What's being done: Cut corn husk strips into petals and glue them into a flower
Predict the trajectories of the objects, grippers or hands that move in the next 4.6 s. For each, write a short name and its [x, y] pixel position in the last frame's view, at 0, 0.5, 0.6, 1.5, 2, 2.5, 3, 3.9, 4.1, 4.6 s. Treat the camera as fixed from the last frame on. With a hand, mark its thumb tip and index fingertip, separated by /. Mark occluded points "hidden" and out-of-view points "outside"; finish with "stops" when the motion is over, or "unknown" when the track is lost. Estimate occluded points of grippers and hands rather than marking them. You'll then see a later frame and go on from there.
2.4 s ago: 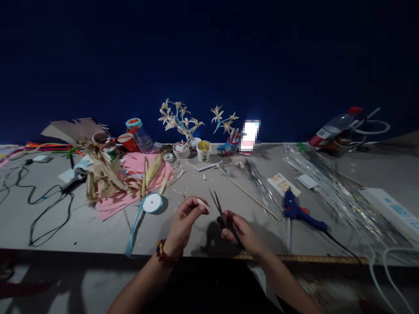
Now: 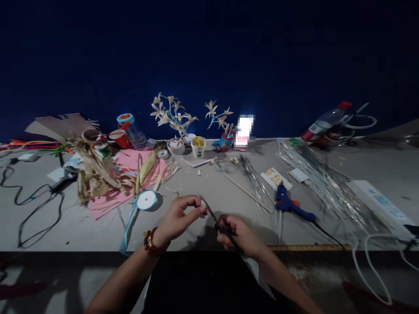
black-handled scissors: [218, 223] [219, 225] [219, 225] [219, 224] [227, 202] [220, 197] [223, 197] [228, 200] [228, 200] [218, 219]
small corn husk petal piece: [202, 205] [202, 207] [202, 207] [203, 206] [209, 213] [208, 214] [210, 213] [210, 208] [210, 208] [200, 200]
left hand: [207, 207]/[203, 215] [207, 206]/[203, 216] [207, 206]/[203, 216] [206, 206]/[202, 215] [209, 214]/[206, 221] [206, 217]/[206, 221] [207, 216]/[209, 220] [212, 210]/[208, 212] [212, 209]/[208, 212] [204, 203]/[202, 208]
right hand: [213, 239]/[223, 232] [212, 239]/[226, 234] [211, 238]/[226, 233] [211, 238]/[227, 233] [213, 222]/[220, 212] [208, 219]/[215, 203] [210, 217]/[219, 202] [211, 214]/[219, 205] [210, 216]/[219, 206] [214, 236]/[220, 230]

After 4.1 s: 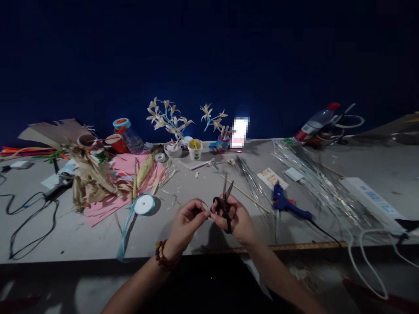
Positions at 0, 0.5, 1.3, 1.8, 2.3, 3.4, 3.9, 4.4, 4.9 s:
black-handled scissors: [225, 201] [215, 221] [213, 221] [213, 220] [215, 223] [217, 225] stops
small corn husk petal piece: [208, 210] [197, 202] [196, 203] [197, 202] [196, 204] [197, 205] [199, 208] stops
left hand: [209, 210]/[206, 214] [201, 205]/[199, 210] [199, 203]/[197, 207] [199, 202]/[197, 207] [200, 205]/[200, 210] [201, 209]/[200, 213] [204, 212]/[203, 217] [204, 214]/[203, 219] [206, 214]/[203, 221]
right hand: [207, 218]/[216, 207] [211, 237]/[218, 231] [208, 236]/[218, 232] [206, 232]/[218, 232] [210, 241]/[223, 235] [210, 244]/[226, 237] [215, 248]/[227, 236] [217, 251]/[227, 237] [214, 248]/[227, 235]

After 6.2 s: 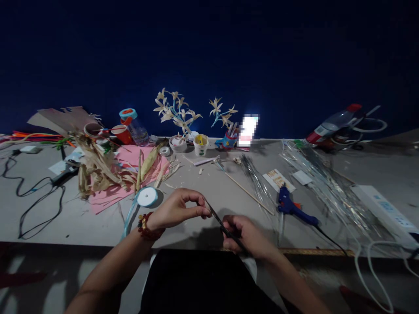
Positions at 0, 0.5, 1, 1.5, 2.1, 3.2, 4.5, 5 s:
black-handled scissors: [222, 226] [221, 223] [221, 223] [230, 211] [226, 216] stops
small corn husk petal piece: [206, 206] [206, 204] [207, 204] [207, 205] [208, 213] [211, 214] [213, 215] [216, 215]
right hand: [219, 245]/[231, 234] [216, 242]/[228, 233] [216, 239]/[229, 233] [224, 219]/[236, 222] [233, 225]/[233, 219] [215, 216]/[216, 217] [221, 218]/[221, 224] [223, 217]/[222, 222]

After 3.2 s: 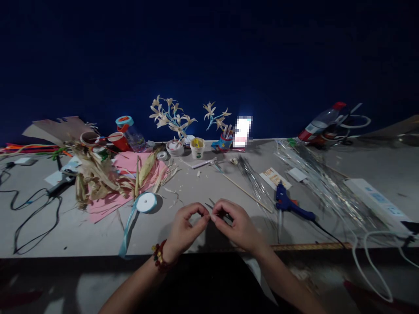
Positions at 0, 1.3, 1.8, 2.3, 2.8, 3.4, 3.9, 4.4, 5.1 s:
left hand: [208, 216]/[207, 221] [205, 216]/[209, 214] [210, 216]/[212, 215] [211, 215]/[216, 218] [205, 214]/[209, 218] [207, 216]/[210, 222] [205, 214]/[208, 219] [205, 214]/[207, 219] [201, 212]/[205, 215]
right hand: [214, 216]/[215, 218] [220, 218]/[220, 224] [222, 218]/[222, 223] [222, 216]/[221, 219] [235, 208]/[233, 211] [234, 209]/[230, 211] [234, 209]/[231, 210] [229, 210]/[228, 210] [220, 213]/[218, 219]

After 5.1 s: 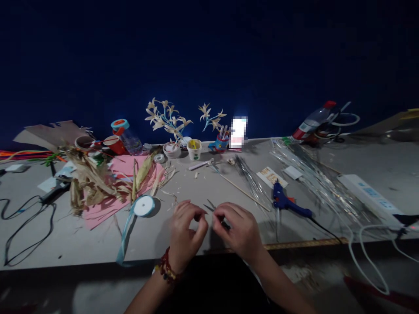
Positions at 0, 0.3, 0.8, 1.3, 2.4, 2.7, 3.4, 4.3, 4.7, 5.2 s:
small corn husk petal piece: [206, 215] [208, 217] [206, 220] [200, 213] [205, 213] [212, 214] [209, 220] [212, 220] [214, 217] [218, 209]
left hand: [199, 214]/[203, 216] [205, 215]/[206, 216] [205, 213]/[209, 218] [201, 213]/[205, 218] [202, 213]/[205, 219] [205, 214]/[208, 219] [207, 218]/[205, 226] [212, 223]/[208, 226] [209, 222]/[208, 220] [206, 220]/[204, 225]
right hand: [218, 214]/[217, 220] [218, 213]/[217, 218] [217, 214]/[216, 217] [226, 210]/[225, 215] [224, 208]/[222, 212] [214, 213]/[213, 213] [216, 223]/[207, 221] [214, 215]/[219, 221] [217, 212]/[219, 217] [221, 208]/[223, 214]

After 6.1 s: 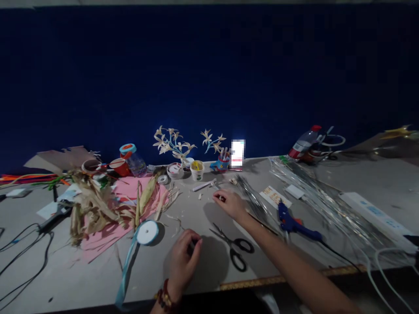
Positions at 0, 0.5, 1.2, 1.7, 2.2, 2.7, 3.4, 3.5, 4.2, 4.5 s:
small corn husk petal piece: [213, 196] [208, 196] [200, 197] [200, 197] [200, 197] [200, 197] [200, 197] [200, 197] [200, 197] hidden
left hand: [201, 240]/[201, 245] [200, 240]/[203, 245] [204, 246]/[207, 249] [203, 243]/[206, 246] [204, 241]/[207, 245] [203, 240]/[206, 244] [204, 243]/[207, 246] [203, 244]/[206, 247] [156, 212]/[152, 214] [158, 211]/[153, 213]

